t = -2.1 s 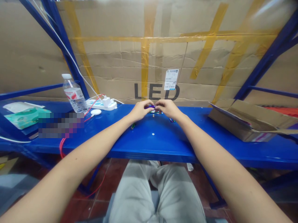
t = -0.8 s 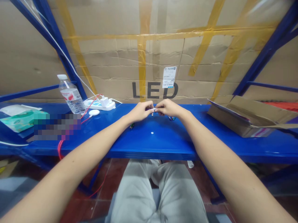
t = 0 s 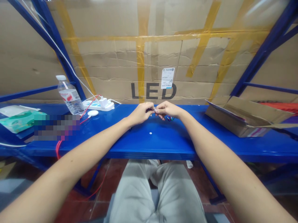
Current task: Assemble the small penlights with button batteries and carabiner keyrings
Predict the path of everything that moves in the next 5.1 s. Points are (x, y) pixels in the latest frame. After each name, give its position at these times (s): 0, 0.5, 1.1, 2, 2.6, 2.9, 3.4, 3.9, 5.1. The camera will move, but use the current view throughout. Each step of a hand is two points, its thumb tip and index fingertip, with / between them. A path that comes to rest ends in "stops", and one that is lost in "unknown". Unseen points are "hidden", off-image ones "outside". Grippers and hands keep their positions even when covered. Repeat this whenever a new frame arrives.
purple penlight: (152, 108) (152, 109) (152, 111) (154, 110) (155, 107) (148, 106) (149, 106) (149, 107) (147, 114)
purple carabiner keyring: (169, 118) (169, 118) (169, 118) (169, 118) (169, 118) (169, 117) (167, 117) (156, 111) (151, 116)
left hand: (154, 111)/(153, 113) (152, 110)/(154, 109) (153, 111)/(153, 114) (153, 112)/(156, 114) (154, 108)/(156, 108) (150, 106)/(151, 106) (150, 106)/(151, 107) (151, 108)/(152, 108) (145, 117)/(146, 118)
right hand: (153, 113)/(158, 116) (153, 114)/(158, 117) (154, 113)/(159, 116) (155, 113)/(158, 116) (158, 103)/(160, 109) (166, 117)/(170, 117) (168, 120)/(168, 119) (157, 113)/(157, 112) (153, 117)/(152, 119)

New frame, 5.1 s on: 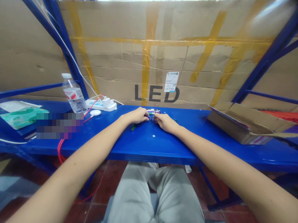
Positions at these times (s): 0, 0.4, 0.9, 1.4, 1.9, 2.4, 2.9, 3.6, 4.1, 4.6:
purple penlight: (150, 116) (151, 117) (151, 117) (149, 113) (153, 110) (157, 111) (157, 115) stops
purple carabiner keyring: (155, 118) (155, 118) (156, 117) (157, 116) (156, 117) (160, 121) (162, 125) hidden hidden hidden
left hand: (148, 119)/(149, 121) (149, 121)/(150, 122) (149, 120)/(151, 120) (148, 116)/(151, 113) (154, 112)/(159, 102) (155, 111)/(157, 109) (158, 115)/(158, 113) (142, 92)/(154, 99) stops
right hand: (156, 119)/(155, 122) (156, 120)/(152, 123) (157, 121)/(151, 121) (158, 116)/(155, 116) (155, 113)/(154, 116) (155, 117)/(157, 115) (155, 120)/(157, 121) (156, 118)/(153, 120) stops

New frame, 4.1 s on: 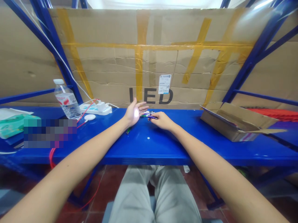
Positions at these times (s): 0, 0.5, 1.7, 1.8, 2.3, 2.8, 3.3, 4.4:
left hand: (135, 96)/(148, 102) (135, 95)/(148, 102) (135, 96)/(149, 102) (135, 96)/(149, 102) (135, 95)/(149, 102) (135, 95)/(149, 102) (135, 95)/(149, 102) (152, 117)/(153, 115)
right hand: (150, 120)/(148, 121) (151, 120)/(147, 121) (152, 119)/(148, 120) (153, 119)/(148, 120) (152, 119)/(148, 120) (152, 119)/(149, 120) (153, 118)/(151, 120) (153, 120)/(151, 116)

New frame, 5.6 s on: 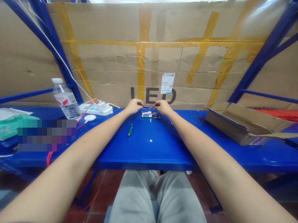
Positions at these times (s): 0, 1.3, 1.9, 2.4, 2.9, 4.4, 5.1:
green penlight: (130, 130) (130, 130) (132, 133) (153, 113) (161, 113) (154, 117) (154, 118)
left hand: (142, 106)/(144, 106) (132, 122)/(129, 121) (137, 136)/(136, 131) (155, 117)/(150, 117) (135, 128)/(134, 126) (147, 116)/(148, 116) (153, 117)/(154, 118)
right hand: (155, 107)/(153, 108) (169, 109)/(162, 109) (162, 109)/(158, 110) (153, 114)/(154, 117) (159, 110)/(160, 112) (155, 122)/(154, 119) (154, 123)/(153, 121)

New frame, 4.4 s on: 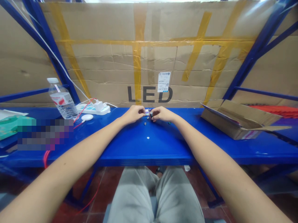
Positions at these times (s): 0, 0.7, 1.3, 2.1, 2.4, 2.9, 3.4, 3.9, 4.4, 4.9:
left hand: (144, 114)/(145, 115) (150, 115)/(151, 116) (143, 113)/(147, 114) (144, 120)/(145, 121) (147, 115)/(148, 115) (150, 116)/(152, 117) (147, 113)/(151, 114) (145, 118)/(146, 120) (147, 116)/(147, 116) (150, 115)/(151, 116)

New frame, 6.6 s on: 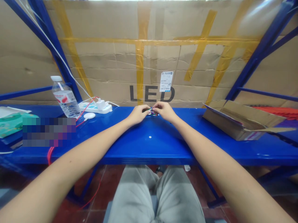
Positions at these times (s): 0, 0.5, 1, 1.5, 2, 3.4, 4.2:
left hand: (150, 111)/(152, 111) (150, 107)/(150, 111) (149, 111)/(148, 116) (149, 114)/(148, 116) (151, 115)/(150, 115) (150, 111)/(150, 116) (151, 113)/(154, 114)
right hand: (153, 109)/(153, 110) (153, 110)/(155, 115) (152, 114)/(152, 117) (154, 114)/(153, 118) (150, 116)/(155, 119) (153, 113)/(157, 117) (152, 113)/(157, 117)

